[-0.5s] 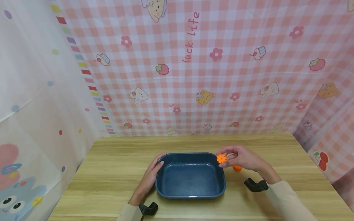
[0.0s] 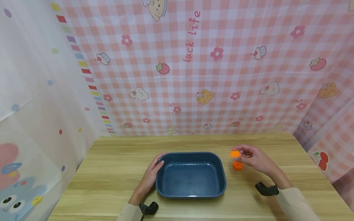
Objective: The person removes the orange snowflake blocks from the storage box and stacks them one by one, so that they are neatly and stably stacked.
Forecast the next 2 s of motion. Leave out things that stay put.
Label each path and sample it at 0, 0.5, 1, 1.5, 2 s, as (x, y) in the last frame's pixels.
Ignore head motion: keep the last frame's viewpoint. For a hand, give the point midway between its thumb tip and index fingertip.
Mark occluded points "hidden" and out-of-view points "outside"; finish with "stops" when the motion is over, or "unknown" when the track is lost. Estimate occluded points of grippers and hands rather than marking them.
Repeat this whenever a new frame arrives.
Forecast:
orange snowflake block: (236, 154) (239, 160) (238, 163) stops
right hand: (230, 153) (234, 158) (233, 160) stops

